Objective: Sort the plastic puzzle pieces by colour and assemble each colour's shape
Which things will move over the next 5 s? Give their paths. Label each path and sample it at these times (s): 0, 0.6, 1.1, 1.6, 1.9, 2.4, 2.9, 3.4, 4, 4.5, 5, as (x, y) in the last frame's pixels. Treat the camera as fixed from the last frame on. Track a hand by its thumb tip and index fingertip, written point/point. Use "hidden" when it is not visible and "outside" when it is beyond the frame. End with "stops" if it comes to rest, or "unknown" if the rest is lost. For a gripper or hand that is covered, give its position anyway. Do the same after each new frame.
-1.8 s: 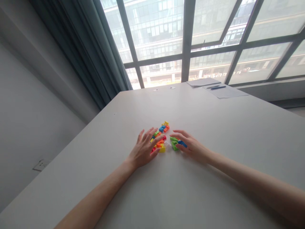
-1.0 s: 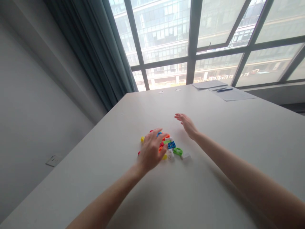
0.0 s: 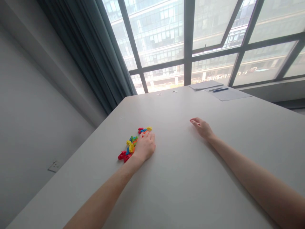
pile of colourful plastic puzzle pieces: (132, 144) (116, 144) (115, 146) (121, 144) (113, 141) (117, 143) stops
left hand: (153, 142)/(156, 135) (142, 136)/(147, 131) (146, 127)/(146, 124) (126, 127)/(128, 126) (130, 150)/(133, 141) (112, 145)/(117, 138) (159, 140)/(161, 133) (159, 142)/(163, 137) stops
right hand: (192, 121)/(190, 122) (192, 121)/(189, 122) (193, 120)/(190, 123) (193, 122)/(190, 125) (193, 122)/(190, 126) (193, 122)/(189, 125) (192, 128)/(188, 127) (188, 135)/(183, 133) stops

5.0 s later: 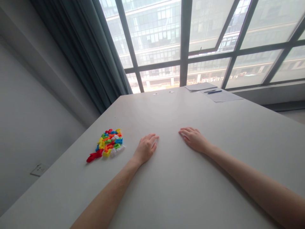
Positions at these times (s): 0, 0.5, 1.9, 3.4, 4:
pile of colourful plastic puzzle pieces: (110, 144) (110, 144) (108, 143) (166, 145) (171, 142)
left hand: (155, 143)/(159, 138) (154, 143)/(159, 138) (94, 132)/(98, 132) (172, 125)/(174, 126) (169, 160)/(169, 138)
right hand: (184, 136)/(179, 134) (185, 136)/(178, 134) (182, 135)/(177, 133) (188, 133)/(181, 127) (184, 131)/(181, 130)

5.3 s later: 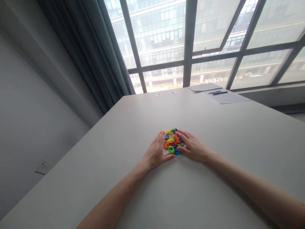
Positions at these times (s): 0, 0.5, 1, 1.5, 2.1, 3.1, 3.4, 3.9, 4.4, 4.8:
white plastic puzzle piece: hidden (184, 145) (184, 145) (184, 144) (177, 145) (176, 152) (177, 150) (177, 147) (197, 124) (202, 128)
white plastic puzzle piece: hidden hidden hidden hidden (169, 143) (172, 149) (173, 149) (173, 147) (194, 123) (199, 127)
left hand: (173, 156)/(167, 134) (172, 155)/(166, 133) (170, 151)/(166, 134) (170, 152)/(165, 134) (167, 147)/(171, 142) (171, 149)/(170, 150) (172, 150)/(171, 150) (171, 150)/(171, 147) (165, 148)/(167, 140) (164, 152)/(165, 145)
right hand: (177, 147)/(174, 133) (186, 150)/(180, 135) (184, 147)/(180, 137) (186, 145)/(185, 143) (181, 151)/(180, 148) (178, 156)/(175, 149) (177, 158)/(174, 148) (177, 153)/(174, 146) (198, 127)/(198, 123) (202, 129)/(202, 125)

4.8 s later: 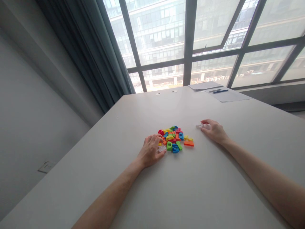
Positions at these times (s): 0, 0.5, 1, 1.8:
white plastic puzzle piece: (162, 149) (162, 150) (165, 146) (172, 150)
left hand: (163, 150)/(163, 143) (162, 150)/(161, 148) (167, 148)/(164, 146) (171, 152)/(170, 149)
right hand: (201, 128)/(201, 124) (200, 126)/(200, 124) (187, 134)/(185, 133) (176, 151)/(174, 149)

